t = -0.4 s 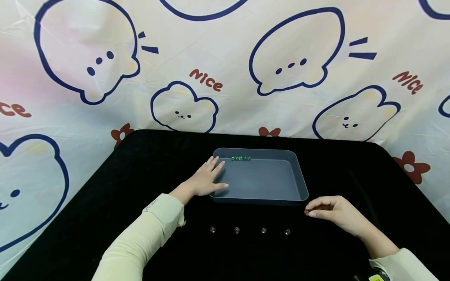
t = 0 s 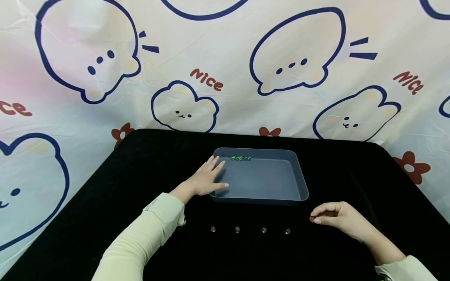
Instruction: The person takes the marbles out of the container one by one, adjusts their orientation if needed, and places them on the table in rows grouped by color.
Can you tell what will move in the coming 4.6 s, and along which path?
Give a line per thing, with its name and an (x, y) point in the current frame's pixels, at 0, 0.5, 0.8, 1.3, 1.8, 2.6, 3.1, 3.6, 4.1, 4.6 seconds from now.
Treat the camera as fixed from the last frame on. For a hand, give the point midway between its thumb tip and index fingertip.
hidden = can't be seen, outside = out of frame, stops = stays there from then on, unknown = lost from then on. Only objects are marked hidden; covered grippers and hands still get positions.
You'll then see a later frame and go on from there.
red glass marble: (312, 219) (316, 227) stops
right hand: (308, 219) (312, 227) (313, 227) (311, 229) (312, 227) (302, 205) (290, 190) (278, 172) (264, 160) (254, 152)

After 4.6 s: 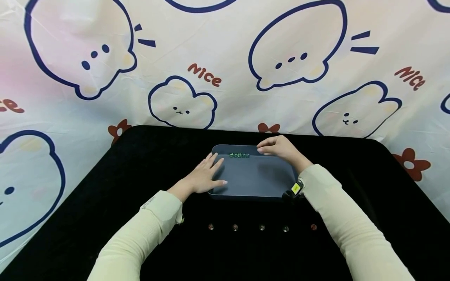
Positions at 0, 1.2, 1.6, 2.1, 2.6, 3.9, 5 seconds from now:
green glass marble: (247, 155) (247, 155) (247, 154) (248, 155) (248, 152) (239, 166) (230, 215)
right hand: (253, 149) (244, 155) (243, 155) (244, 157) (243, 151) (234, 166) (226, 215)

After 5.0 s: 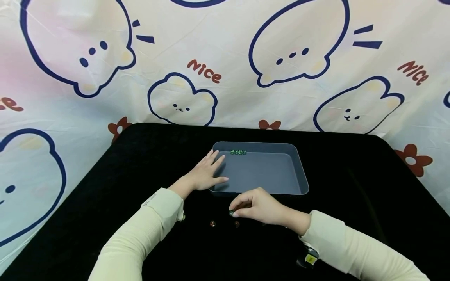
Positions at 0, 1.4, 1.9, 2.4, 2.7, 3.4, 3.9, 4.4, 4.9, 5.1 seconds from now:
green glass marble: (231, 213) (214, 254) stops
right hand: (227, 213) (209, 256) (209, 256) (208, 252) (212, 239) (228, 200) (240, 180) (242, 168) (240, 152) (241, 148)

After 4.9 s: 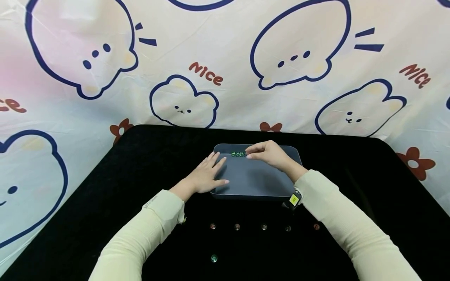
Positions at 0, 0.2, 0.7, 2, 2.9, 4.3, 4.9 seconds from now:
green glass marble: (245, 155) (245, 155) (245, 155) (246, 154) (247, 155) (248, 159) (244, 171)
right hand: (242, 154) (242, 150) (241, 147) (240, 155) (242, 156) (243, 158) (239, 171)

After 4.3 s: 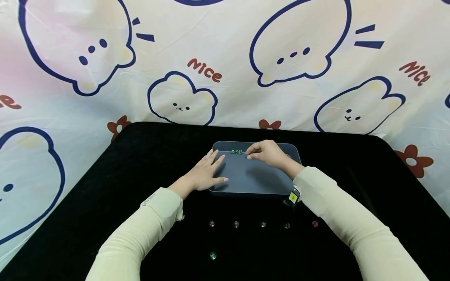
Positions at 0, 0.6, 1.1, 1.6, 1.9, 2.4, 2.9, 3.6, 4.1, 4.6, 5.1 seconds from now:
green glass marble: (247, 157) (243, 169) (243, 183) (242, 198) (242, 208) (238, 226) (237, 245) (237, 250) stops
right hand: (242, 156) (238, 169) (238, 183) (237, 197) (237, 207) (234, 227) (233, 247) (232, 251) (232, 250) (234, 240) (237, 214)

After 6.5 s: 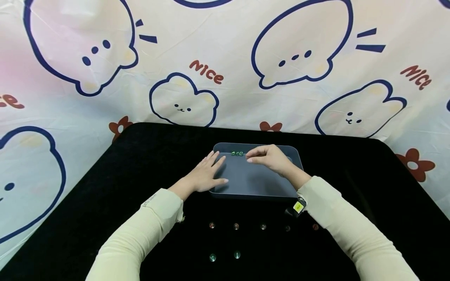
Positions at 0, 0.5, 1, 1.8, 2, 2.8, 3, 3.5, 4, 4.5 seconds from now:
green glass marble: (241, 154) (241, 154) (241, 154) (241, 154) (241, 154) (242, 154) (243, 154) (246, 153) (245, 154) (249, 163)
right hand: (242, 159) (242, 150) (242, 146) (238, 152) (237, 153) (237, 156) (237, 157) (240, 153) (239, 155) (241, 164)

